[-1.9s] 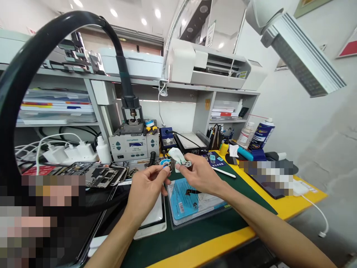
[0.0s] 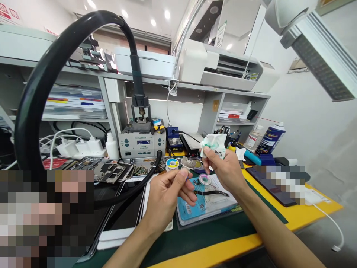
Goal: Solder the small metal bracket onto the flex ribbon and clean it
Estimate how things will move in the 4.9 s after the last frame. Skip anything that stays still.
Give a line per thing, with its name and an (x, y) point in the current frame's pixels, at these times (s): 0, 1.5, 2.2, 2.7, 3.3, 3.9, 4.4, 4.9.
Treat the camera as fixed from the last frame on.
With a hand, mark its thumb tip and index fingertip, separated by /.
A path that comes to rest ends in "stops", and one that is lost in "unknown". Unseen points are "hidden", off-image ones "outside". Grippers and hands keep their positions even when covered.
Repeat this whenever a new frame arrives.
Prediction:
white cleaning cloth with green stains: (214, 145) (227, 152) (209, 169) (211, 158) (215, 164) (214, 172) (224, 164) (218, 175)
small metal bracket with blue-tipped flex ribbon: (186, 170) (198, 180) (203, 190) (199, 181) (200, 186) (202, 189) (200, 189) (200, 195)
left hand: (190, 170)/(193, 181) (196, 192)/(202, 198) (203, 192)/(204, 215) (200, 192)/(202, 209) (200, 194)/(205, 209) (201, 197)/(204, 213) (194, 200)/(205, 198) (195, 203)/(203, 203)
right hand: (204, 148)/(206, 160) (216, 166)/(225, 167) (208, 180)/(214, 183) (209, 164)/(216, 171) (213, 175)/(212, 176) (206, 177)/(227, 184) (219, 170)/(218, 174) (214, 187)/(220, 188)

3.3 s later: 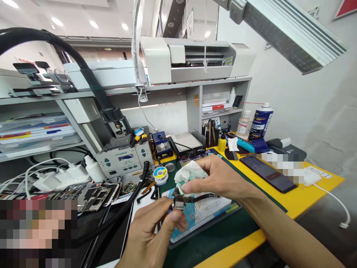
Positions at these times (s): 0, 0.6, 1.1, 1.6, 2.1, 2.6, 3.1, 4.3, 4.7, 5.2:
white cleaning cloth with green stains: (189, 174) (191, 182) (199, 172) (195, 186) (193, 182) (191, 180) (196, 172) (201, 199) (201, 194) (198, 168)
small metal bracket with blue-tipped flex ribbon: (178, 202) (181, 204) (179, 205) (182, 210) (179, 206) (176, 204) (175, 211) (182, 213) (179, 207) (175, 193)
left hand: (177, 212)/(184, 229) (180, 214)/(185, 233) (174, 219)/(184, 215) (176, 221)/(185, 220) (175, 216)/(183, 216) (173, 215)/(182, 218) (166, 223)/(172, 205) (175, 221)/(182, 203) (175, 217)/(183, 215) (172, 203)/(179, 222)
right hand: (184, 190)/(188, 188) (181, 192)/(207, 194) (192, 182)/(196, 184) (188, 204)/(200, 200) (187, 195)/(211, 196) (181, 191)/(193, 201) (187, 175)/(187, 183) (191, 217)/(199, 218) (188, 209)/(198, 210) (188, 165)/(199, 177)

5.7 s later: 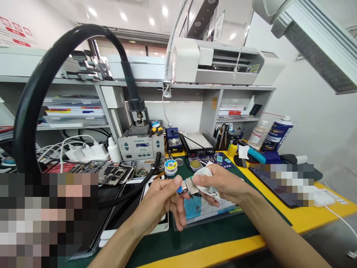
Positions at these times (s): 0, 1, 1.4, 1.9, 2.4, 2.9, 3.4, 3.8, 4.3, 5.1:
white cleaning cloth with green stains: (205, 181) (200, 185) (199, 184) (201, 189) (198, 180) (198, 182) (192, 186) (191, 186) (191, 183) (186, 175)
small metal bracket with blue-tipped flex ribbon: (187, 187) (182, 179) (181, 180) (183, 182) (182, 176) (181, 177) (177, 177) (167, 171) (169, 173) (166, 171)
left hand: (181, 177)/(188, 202) (174, 171)/(186, 187) (174, 169)/(187, 186) (178, 174)/(189, 192) (175, 168)/(182, 190) (177, 169)/(180, 187) (177, 169)/(176, 188) (164, 163)/(159, 178) (163, 164)/(158, 176) (162, 165)/(158, 174)
right hand: (192, 180)/(201, 193) (185, 180)/(187, 183) (184, 179)/(187, 182) (186, 179)/(190, 187) (187, 174)/(189, 192) (185, 174)/(188, 191) (181, 177)/(183, 192) (181, 179)/(184, 193) (190, 170)/(188, 185) (185, 179)/(182, 171)

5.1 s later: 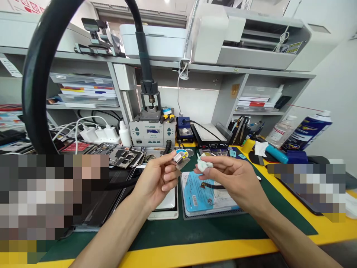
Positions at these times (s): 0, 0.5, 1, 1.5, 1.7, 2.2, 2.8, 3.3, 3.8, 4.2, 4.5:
white cleaning cloth with green stains: (203, 165) (194, 173) (192, 174) (197, 182) (198, 176) (199, 176) (202, 176) (200, 177) (210, 191) (206, 187) (204, 176)
small metal bracket with blue-tipped flex ribbon: (180, 159) (188, 165) (191, 168) (195, 166) (197, 162) (197, 163) (197, 162) (195, 162) (198, 178) (197, 177) (193, 175)
left hand: (175, 152)/(171, 161) (184, 154)/(175, 177) (185, 158)/(178, 181) (198, 169)/(190, 177) (196, 167)/(191, 175) (195, 167)/(190, 178) (197, 170)/(191, 177) (198, 171)/(187, 183) (193, 169)/(187, 187) (195, 171)/(184, 195) (191, 165)/(178, 186)
right hand: (203, 169)/(198, 161) (198, 166)/(203, 177) (201, 163)/(198, 177) (198, 170)/(196, 190) (202, 163)/(195, 186) (201, 169)/(198, 183) (204, 167)/(199, 179) (202, 168)/(201, 184) (207, 178)/(214, 190) (201, 177)/(207, 188) (205, 178)/(205, 188)

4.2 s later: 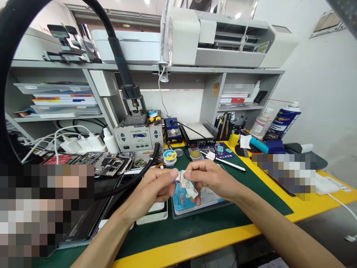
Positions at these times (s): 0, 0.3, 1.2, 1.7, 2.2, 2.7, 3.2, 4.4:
white cleaning cloth with green stains: (188, 185) (185, 174) (192, 164) (195, 157) (189, 171) (188, 162) (195, 158) (192, 166)
small metal bracket with blue-tipped flex ribbon: (179, 176) (176, 175) (161, 162) (166, 168) (177, 180) (179, 175) (181, 174) (187, 172)
left hand: (177, 170)/(168, 195) (172, 165)/(162, 188) (156, 157)/(142, 179) (162, 161)/(146, 183) (177, 170)/(159, 189) (177, 170)/(159, 189) (172, 163)/(164, 191) (177, 167)/(170, 191)
right hand: (182, 176)/(190, 185) (184, 177)/(187, 185) (190, 165)/(184, 162) (197, 155)/(190, 156) (186, 173)/(184, 172) (192, 162)/(188, 169) (193, 161)/(195, 162) (186, 162)/(190, 167)

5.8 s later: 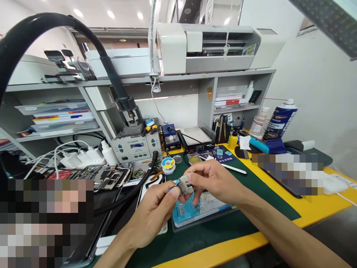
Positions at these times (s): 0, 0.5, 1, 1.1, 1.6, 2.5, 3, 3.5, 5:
white cleaning cloth with green stains: (189, 180) (189, 178) (186, 204) (188, 192) (185, 177) (184, 173) (188, 162) (183, 168) (187, 191)
small metal bracket with blue-tipped flex ribbon: (183, 186) (185, 186) (170, 173) (171, 175) (177, 176) (178, 174) (175, 175) (176, 173) (184, 202)
left hand: (177, 189)/(180, 206) (176, 185)/(178, 206) (163, 177)/(169, 197) (162, 177)/(169, 198) (172, 183)/(173, 201) (176, 181)/(178, 200) (172, 180)/(179, 197) (171, 179)/(177, 197) (189, 218)/(186, 222)
right hand: (183, 179)/(182, 190) (183, 177)/(187, 189) (184, 196)/(191, 206) (186, 191)/(190, 199) (184, 178)/(185, 179) (187, 173)/(184, 180) (188, 158)/(189, 167) (182, 164)/(183, 172) (188, 192)/(191, 196)

